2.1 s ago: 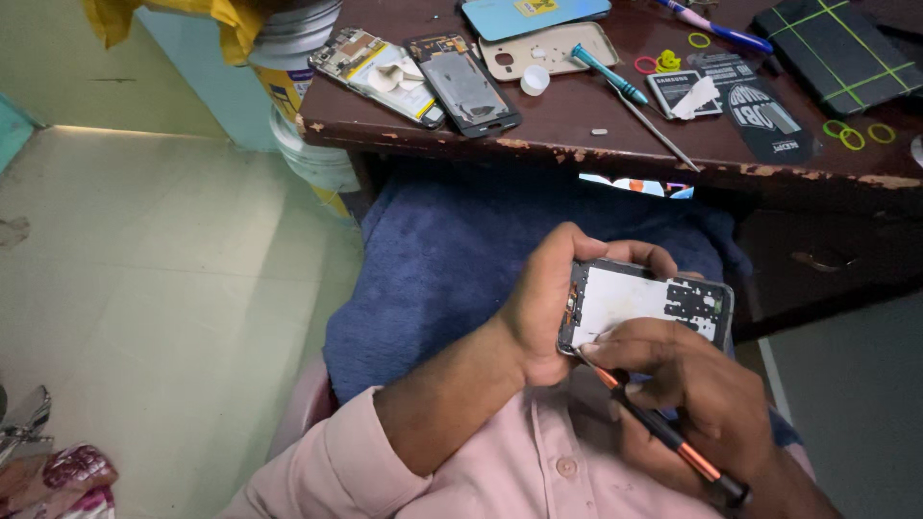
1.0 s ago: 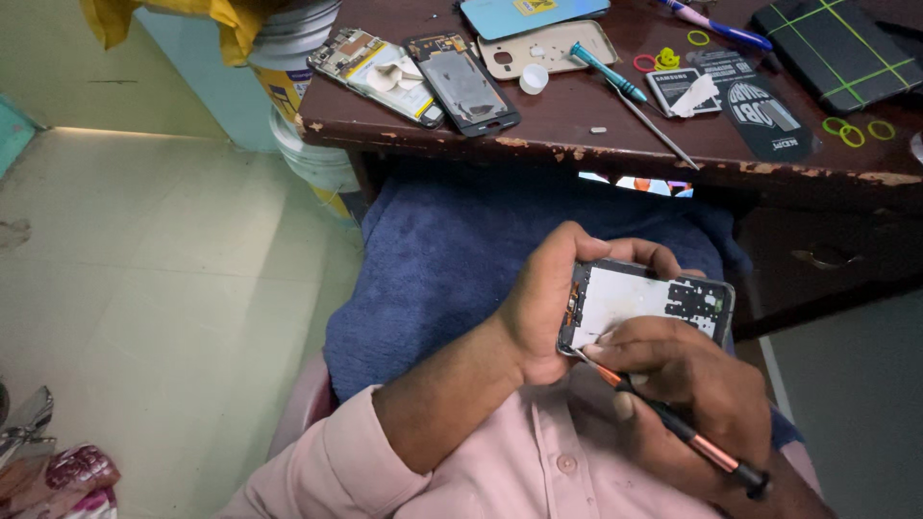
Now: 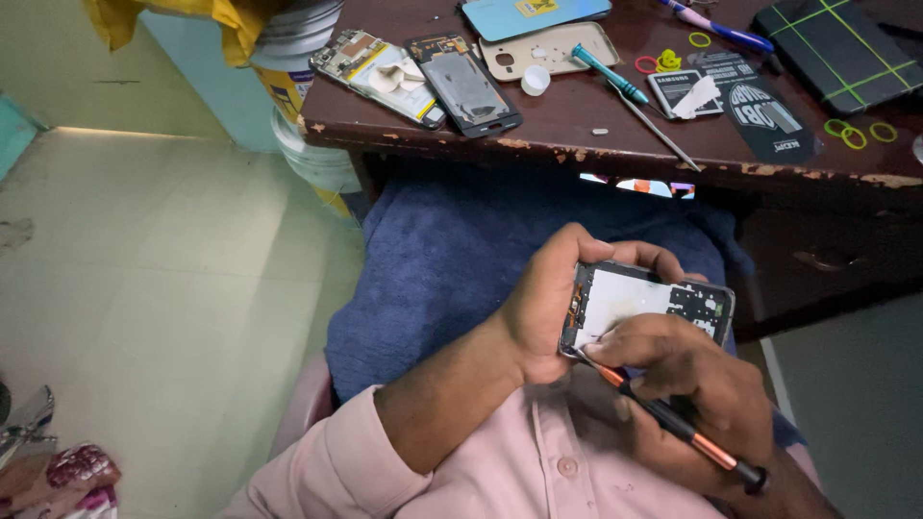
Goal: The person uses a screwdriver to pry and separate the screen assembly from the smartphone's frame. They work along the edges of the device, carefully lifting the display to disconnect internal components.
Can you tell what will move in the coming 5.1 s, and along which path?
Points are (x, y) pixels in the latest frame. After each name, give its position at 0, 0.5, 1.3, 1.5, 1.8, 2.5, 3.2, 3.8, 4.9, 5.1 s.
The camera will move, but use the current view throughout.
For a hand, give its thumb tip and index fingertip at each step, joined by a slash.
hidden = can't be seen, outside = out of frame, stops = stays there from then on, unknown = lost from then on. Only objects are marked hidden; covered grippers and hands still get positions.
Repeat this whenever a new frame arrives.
opened smartphone with white and black interior: (646, 313) (645, 313) (637, 287) (631, 284) (633, 280) (644, 285) (671, 248) (613, 299) (608, 337) (607, 335)
black and orange screwdriver: (672, 420) (685, 414) (631, 428) (625, 427) (615, 431) (618, 435) hidden (801, 322) (857, 84) (868, 84)
left hand: (604, 240)/(668, 282) (600, 243)/(665, 282) (549, 201)/(627, 245) (548, 209)/(620, 246) (555, 217)/(614, 242) (564, 222)/(613, 261) (609, 289)/(676, 201) (608, 215)/(624, 236) (629, 252)/(634, 245) (628, 240)/(630, 240)
right hand: (609, 398)/(650, 387) (613, 401)/(651, 389) (577, 399)/(614, 401) (570, 393)/(609, 395) (564, 389)/(596, 393) (573, 391)/(611, 390) (742, 294)/(730, 273) (660, 291)/(642, 314) (817, 118)/(826, 106) (822, 136)/(816, 113)

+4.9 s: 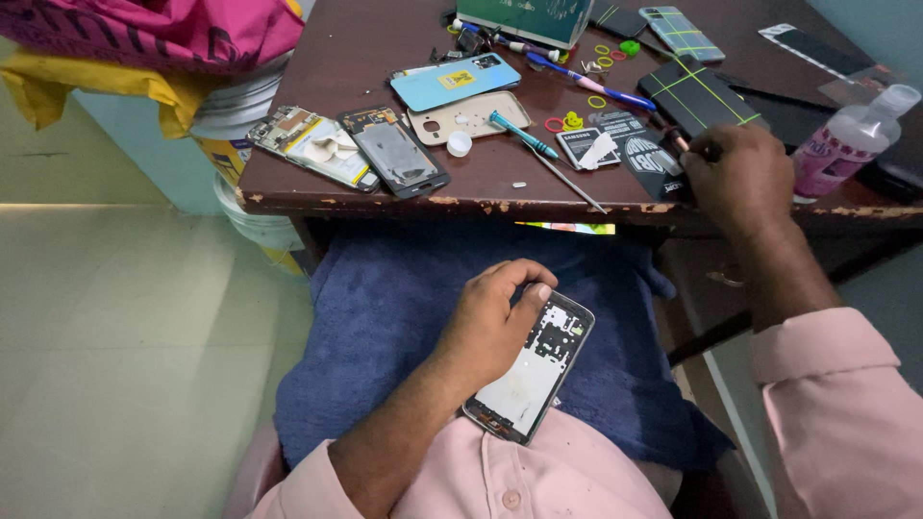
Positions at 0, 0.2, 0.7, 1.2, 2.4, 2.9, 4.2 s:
opened smartphone with white and black interior: (534, 368) (532, 366) (551, 372) (478, 408) (528, 333) (538, 342) (523, 300)
black and orange screwdriver: (682, 147) (685, 149) (771, 107) stops
small metal razor blade: hidden hidden hidden hidden (626, 276) (659, 230) (564, 286)
left hand: (544, 288)/(548, 281) (540, 278)/(543, 277) (564, 267)/(560, 271) (512, 307)/(503, 300) (489, 266)/(524, 257) (456, 230)/(560, 224) (441, 266)/(520, 186)
right hand: (689, 160)/(694, 150) (694, 175)/(687, 156) (696, 270)/(718, 226) (635, 344)/(638, 336) (627, 283)/(621, 278) (670, 247)/(651, 224) (566, 308)/(581, 290)

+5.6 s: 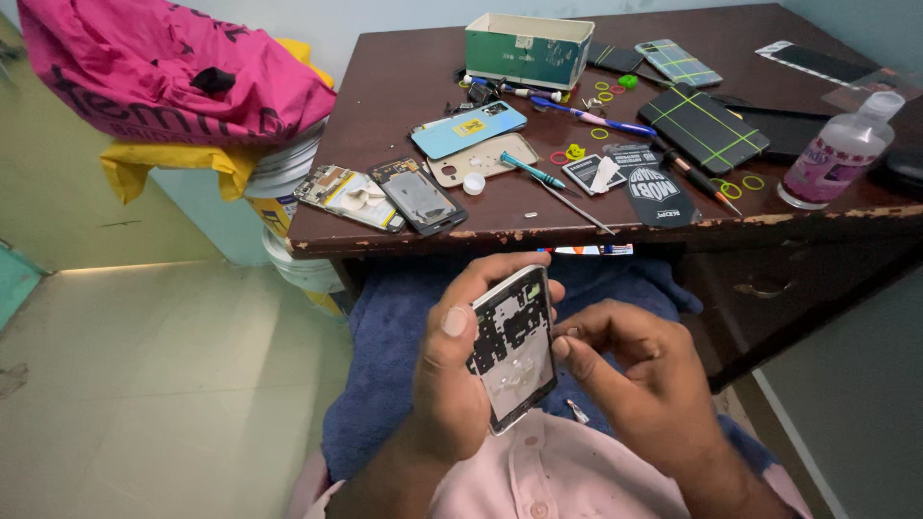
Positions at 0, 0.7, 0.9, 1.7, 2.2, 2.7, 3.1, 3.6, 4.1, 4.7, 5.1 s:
opened smartphone with white and black interior: (512, 347) (494, 336) (490, 335) (496, 342) (498, 342) (502, 347) (510, 352) (517, 346) (512, 353) (541, 367) (561, 336)
small metal razor blade: (557, 333) (605, 302) (590, 311) (555, 331) (550, 330) (563, 328) (568, 327) (566, 331) (563, 328) (590, 319) (587, 316)
left hand: (457, 310)/(538, 260) (388, 271)/(478, 228) (382, 270)/(470, 227) (410, 326)/(490, 251) (415, 315)/(490, 249) (401, 286)/(487, 240) (421, 310)/(507, 249) (515, 342)/(521, 260) (493, 346)/(518, 256) (525, 356)/(558, 269) (555, 366)/(569, 281)
right hand: (565, 353)/(558, 342) (604, 318)/(596, 292) (611, 343)/(600, 305) (556, 346)/(574, 334) (553, 340)/(573, 337) (571, 342)/(587, 331) (570, 347)/(589, 335) (564, 342)/(586, 340) (569, 341)/(582, 332) (595, 341)/(609, 334) (576, 338)/(602, 334)

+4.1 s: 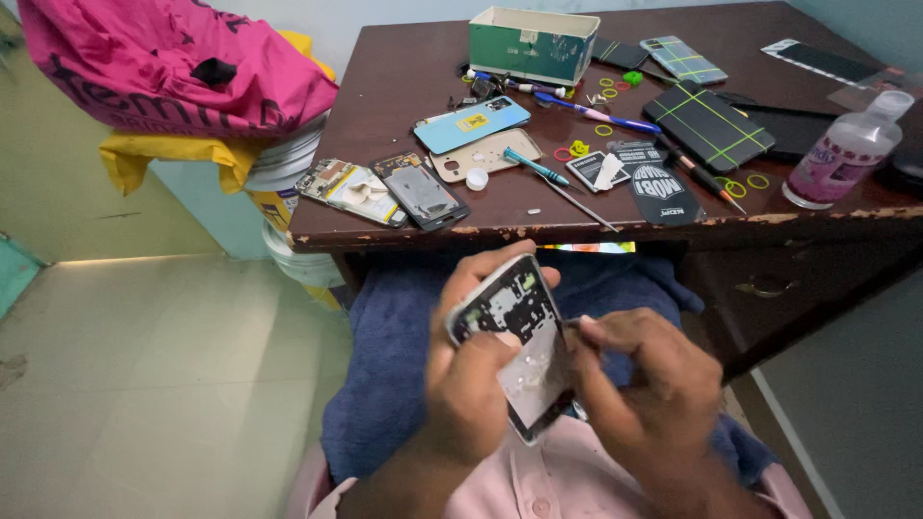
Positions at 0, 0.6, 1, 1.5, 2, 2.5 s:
opened smartphone with white and black interior: (518, 347) (547, 362) (568, 331) (545, 369) (551, 361) (544, 353)
small metal razor blade: (570, 323) (596, 315) (594, 311) (594, 315) (594, 314) (575, 308)
left hand: (499, 340)/(525, 250) (531, 350)/(566, 263) (561, 361)/(577, 275) (516, 345)/(566, 266) (535, 350)/(572, 271) (532, 357)/(552, 280)
right hand: (575, 336)/(589, 327) (602, 337)/(616, 330) (582, 334)/(609, 329) (596, 333)/(610, 321) (591, 332)/(624, 329) (580, 326)/(591, 318)

